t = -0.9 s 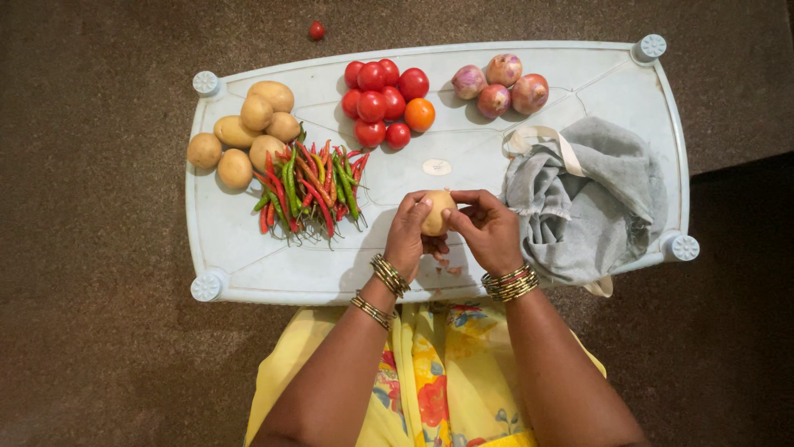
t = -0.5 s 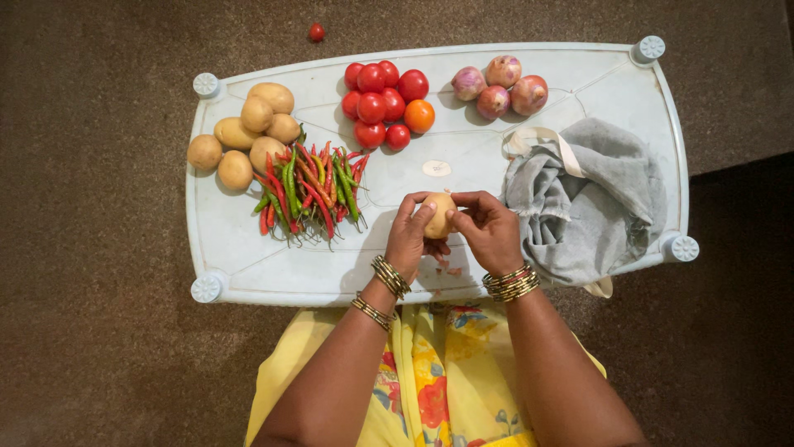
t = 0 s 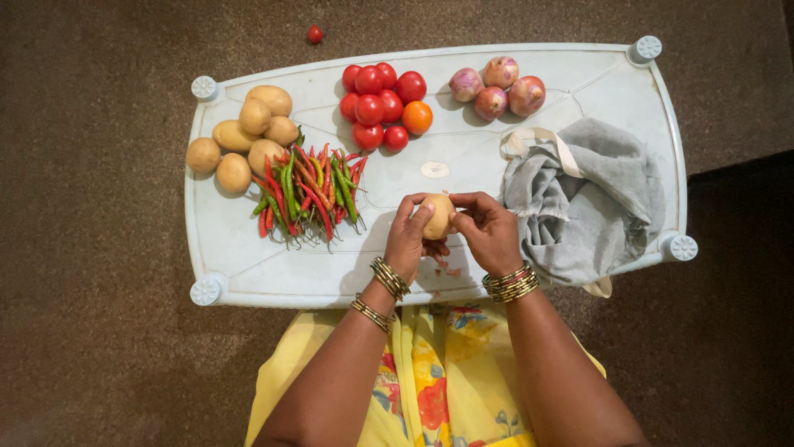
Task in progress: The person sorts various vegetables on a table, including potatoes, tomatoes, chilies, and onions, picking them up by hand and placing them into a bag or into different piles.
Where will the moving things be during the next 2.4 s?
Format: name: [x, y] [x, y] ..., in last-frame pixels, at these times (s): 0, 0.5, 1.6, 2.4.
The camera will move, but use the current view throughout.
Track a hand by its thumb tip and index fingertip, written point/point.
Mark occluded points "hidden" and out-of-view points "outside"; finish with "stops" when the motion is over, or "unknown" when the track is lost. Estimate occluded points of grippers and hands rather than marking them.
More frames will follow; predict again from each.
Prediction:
light brown potato: [435, 216] [435, 214] [446, 222] [455, 231]
left hand: [427, 205]/[433, 200] [428, 204]/[430, 200] [443, 220]/[439, 208] [446, 230]/[448, 220]
right hand: [453, 214]/[451, 200] [458, 208]/[450, 196] [439, 246]/[441, 195] [446, 252]/[430, 207]

